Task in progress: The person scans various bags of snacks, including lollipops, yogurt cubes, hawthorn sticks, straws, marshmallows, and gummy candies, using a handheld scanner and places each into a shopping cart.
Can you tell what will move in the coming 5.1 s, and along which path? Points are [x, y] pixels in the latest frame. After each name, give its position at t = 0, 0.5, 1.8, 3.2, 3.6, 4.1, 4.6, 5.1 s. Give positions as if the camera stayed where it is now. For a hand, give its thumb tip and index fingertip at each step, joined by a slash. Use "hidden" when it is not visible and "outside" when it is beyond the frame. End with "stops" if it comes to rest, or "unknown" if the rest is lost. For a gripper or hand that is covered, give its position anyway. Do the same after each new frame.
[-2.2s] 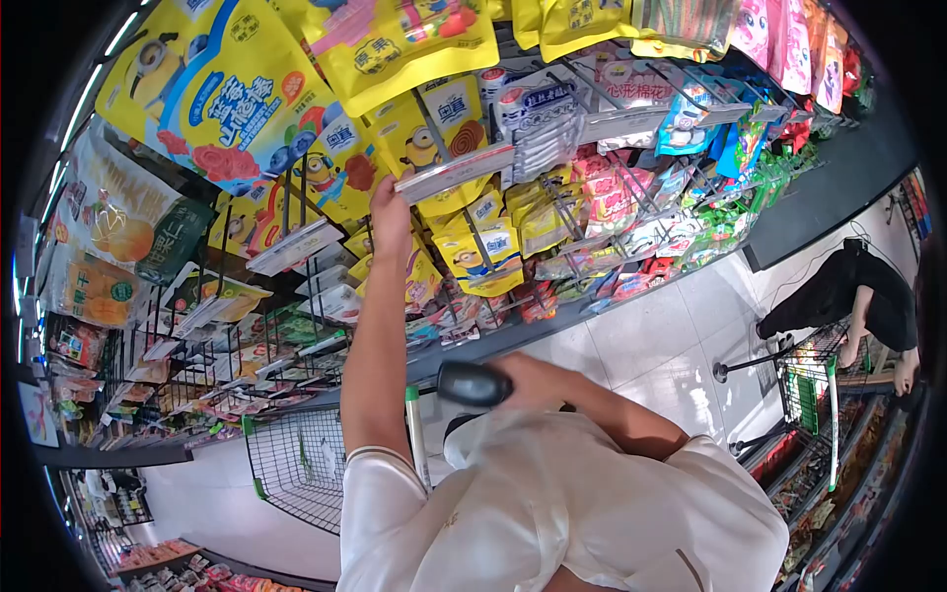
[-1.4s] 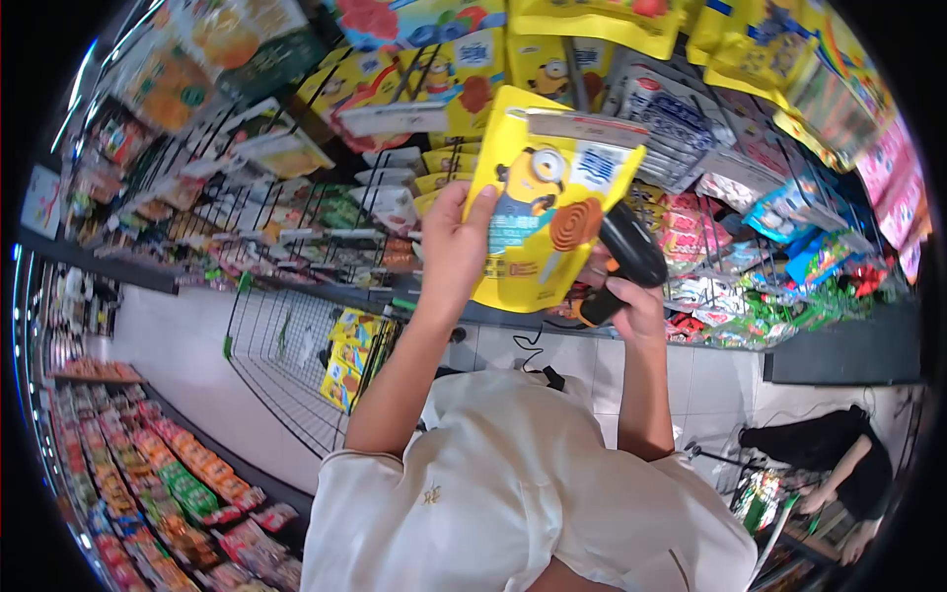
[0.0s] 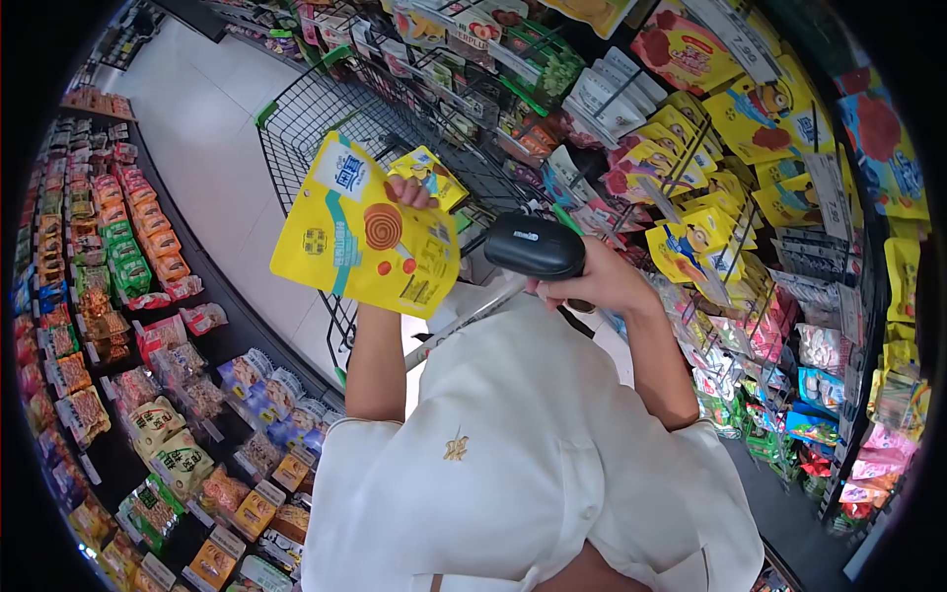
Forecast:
black handheld barcode scanner: [534, 247] [487, 213] [493, 235] [638, 333] [765, 399] [785, 410] [727, 415] [667, 390]
yellow Minion swirl lollipop bag: [368, 229] [378, 195] [379, 228] stops
white and blue yogurt candy bag: [806, 256] [806, 256] [806, 256] [806, 256] [806, 272] [791, 343] [725, 328] [580, 245]
left hand: [377, 191]/[395, 195] [351, 194]/[355, 195] [448, 229]/[451, 238] [795, 307]/[798, 286] [819, 297]/[816, 283] [815, 361]/[807, 350] [742, 328]/[740, 320] [649, 245]/[675, 260]
right hand: [545, 291]/[529, 267] [488, 238]/[483, 236] [495, 265]/[498, 270] [633, 365]/[636, 341] [749, 399]/[762, 389] [766, 416]/[785, 396] [705, 431]/[729, 401] [662, 423]/[664, 395]

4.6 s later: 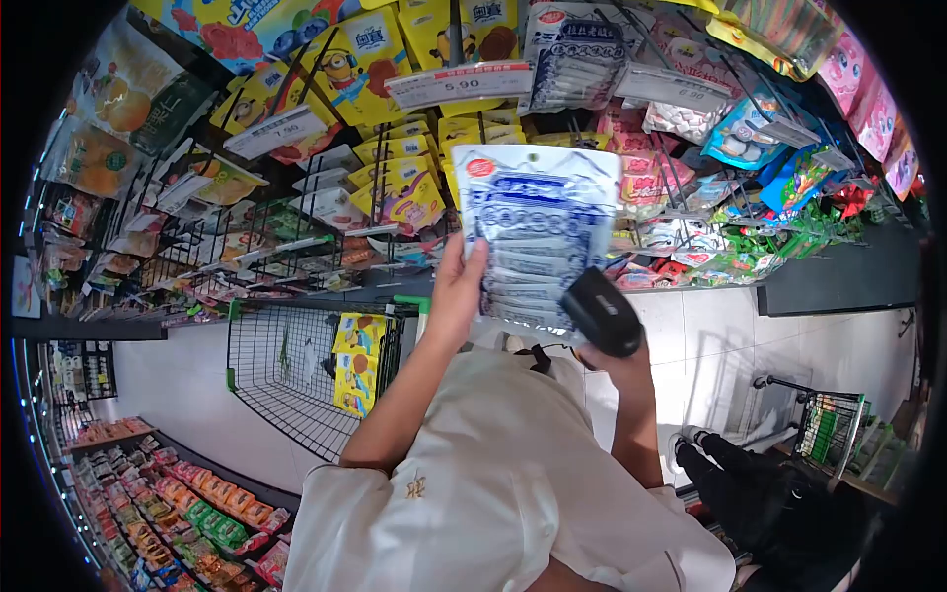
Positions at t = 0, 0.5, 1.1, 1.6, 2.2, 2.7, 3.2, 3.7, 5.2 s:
black handheld barcode scanner: [601, 312] [445, 374] [335, 377] [305, 369] [323, 352] [316, 357] [357, 370] [574, 290] [688, 257]
white and blue yogurt candy bag: [536, 237] [331, 331] [317, 331] [306, 373] [296, 340] stops
white and blue yogurt candy bag: [576, 59] [576, 59] [576, 59] [576, 59] [576, 59] [576, 59] [576, 59] [572, 60] [616, 179]
left hand: [481, 242]/[489, 232] [331, 297]/[353, 284] [286, 354]/[305, 345] [290, 395]/[288, 390] [290, 348]/[283, 348] [277, 326]/[286, 339] [350, 259]/[345, 258] [558, 89]/[544, 80] [562, 255]/[561, 236]
right hand: [580, 356]/[592, 297] [468, 405]/[451, 380] [352, 412]/[332, 372] [308, 390]/[312, 380] [318, 374]/[326, 362] [314, 379]/[324, 374] [371, 397]/[377, 387] [559, 328]/[557, 293] [670, 293]/[666, 244]

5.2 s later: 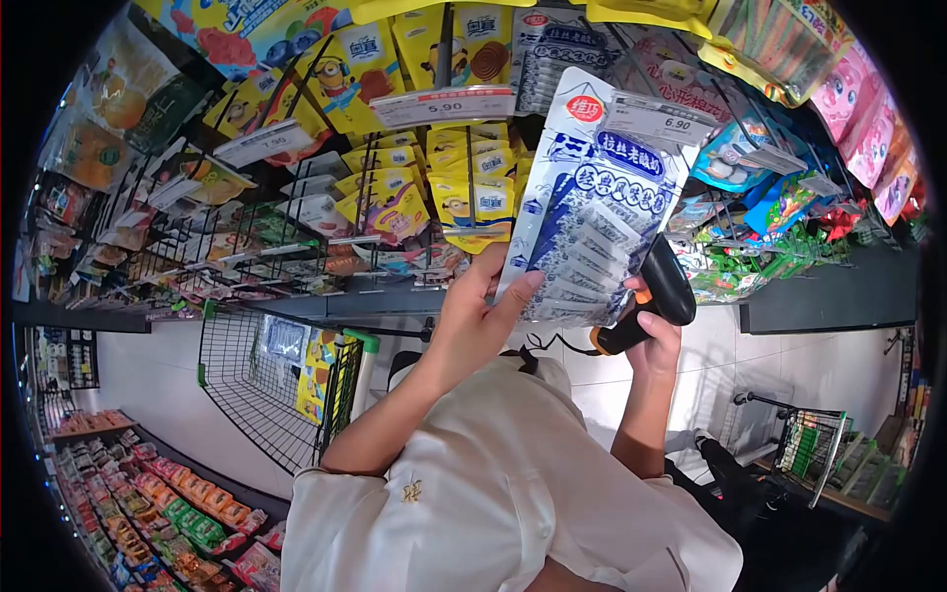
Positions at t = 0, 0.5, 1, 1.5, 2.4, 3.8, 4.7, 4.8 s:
black handheld barcode scanner: [664, 281] [497, 347] [344, 376] [261, 364] [304, 381] [331, 384] [421, 353] [420, 347]
white and blue yogurt candy bag: [595, 204] [460, 242] [295, 344] [310, 347] [286, 375] stops
left hand: [536, 278]/[537, 259] [430, 274]/[445, 272] [274, 339]/[301, 305] [258, 381]/[264, 376] [262, 387]/[255, 387] [320, 354]/[328, 362] [364, 227]/[358, 216] [367, 224]/[368, 220]
right hand: [644, 316]/[643, 267] [494, 389]/[499, 297] [361, 417]/[348, 394] [271, 398]/[261, 368] [301, 402]/[308, 385] [357, 404]/[351, 387] [430, 382]/[432, 358] [426, 379]/[429, 354]

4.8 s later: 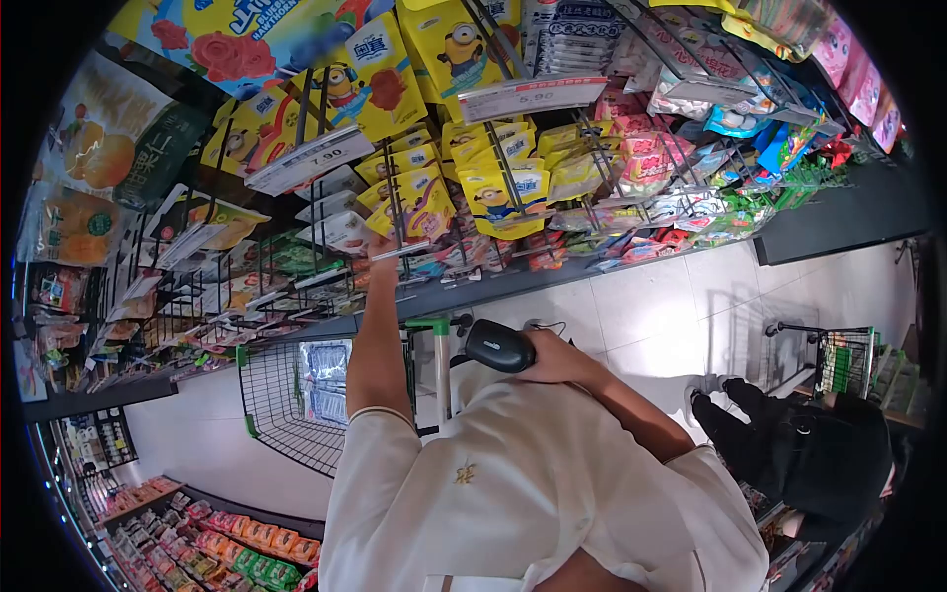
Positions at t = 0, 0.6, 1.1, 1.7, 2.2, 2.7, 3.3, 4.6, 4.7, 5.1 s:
black handheld barcode scanner: [499, 346] [488, 286] [466, 267] [493, 305] [425, 423] [344, 425] [326, 421] [349, 391] stops
yellow and pink Minion candy bag: [414, 215] [410, 253] [415, 289] [448, 317] [341, 355] [271, 414] [300, 388] [344, 430] stops
left hand: [394, 233]/[393, 229] [395, 258]/[404, 270] [396, 286]/[403, 298] [422, 305]/[424, 317] [327, 323]/[333, 313] [271, 379]/[274, 374] [279, 396]/[288, 388] [349, 438]/[342, 442] [347, 438]/[341, 442] [376, 431]/[369, 430]
right hand: [513, 376]/[508, 350] [490, 324]/[489, 303] [467, 296]/[465, 278] [491, 337]/[492, 322] [439, 451]/[407, 407] [363, 459]/[354, 440] [349, 453]/[324, 420] [355, 414]/[352, 395] stops

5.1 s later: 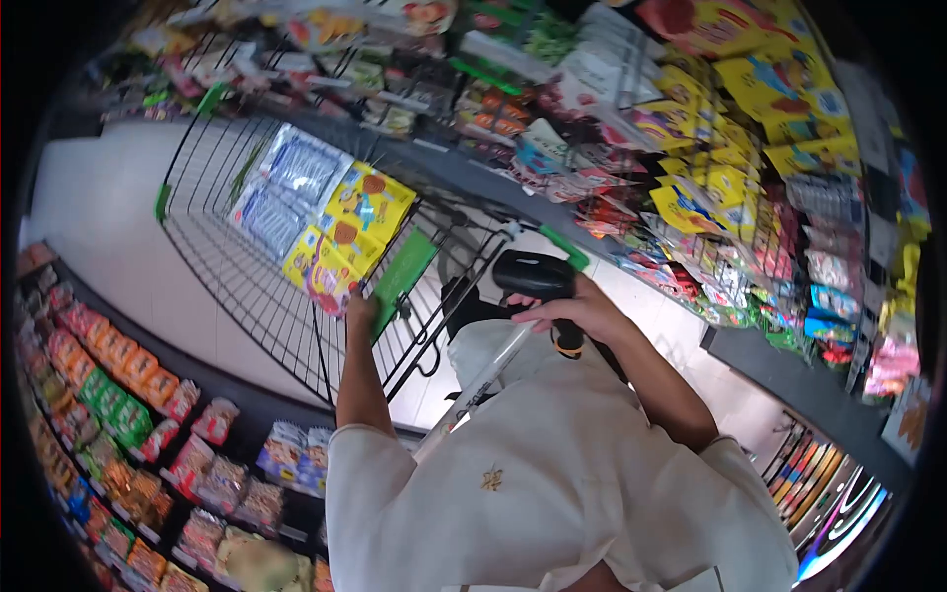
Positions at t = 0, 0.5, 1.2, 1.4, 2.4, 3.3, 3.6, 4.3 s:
black handheld barcode scanner: [534, 275] [557, 303] [686, 317] [690, 319] [685, 269] [610, 386] [599, 365] [443, 291]
yellow and pink Minion candy bag: [660, 126] [660, 126] [656, 128] [636, 119] [684, 249] [464, 277] [399, 302] [369, 221]
left hand: [373, 298]/[356, 290] [515, 187]/[501, 191] [630, 125]/[623, 107] [601, 111]/[600, 103] [665, 225]/[661, 241] [521, 218]/[542, 224] [436, 237]/[467, 234] [336, 237]/[338, 231]
right hand: [535, 313]/[521, 278] [570, 342]/[564, 316] [681, 351]/[679, 322] [686, 350]/[684, 324] [679, 298]/[677, 271] [618, 429]/[608, 390] [609, 415]/[584, 380] [461, 350]/[442, 310]

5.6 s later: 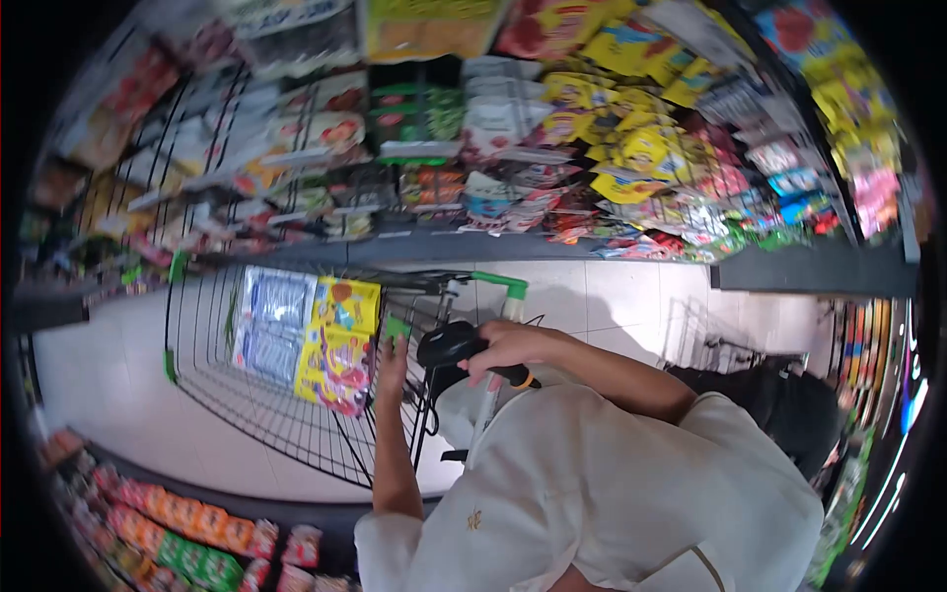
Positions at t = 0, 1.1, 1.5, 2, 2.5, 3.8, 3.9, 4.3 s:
black handheld barcode scanner: [450, 345] [688, 281] [716, 282] [700, 255] [675, 271] [585, 310] [557, 294] [508, 285]
yellow and blue Minion snack bag: [629, 175] [629, 175] [646, 171] [659, 223] [636, 265] [479, 312] [462, 312] [351, 330]
left hand: [401, 338]/[391, 339] [628, 214]/[620, 192] [643, 173]/[641, 172] [654, 209]/[651, 216] [624, 248]/[625, 250] [460, 342]/[453, 328] [462, 347]/[439, 332] [362, 344]/[344, 350]
right hand: [470, 370]/[464, 364] [696, 310]/[684, 290] [714, 306]/[712, 290] [699, 278]/[697, 261] [683, 301]/[669, 279] [604, 350]/[574, 319] [579, 336]/[548, 307] [523, 314]/[506, 308]

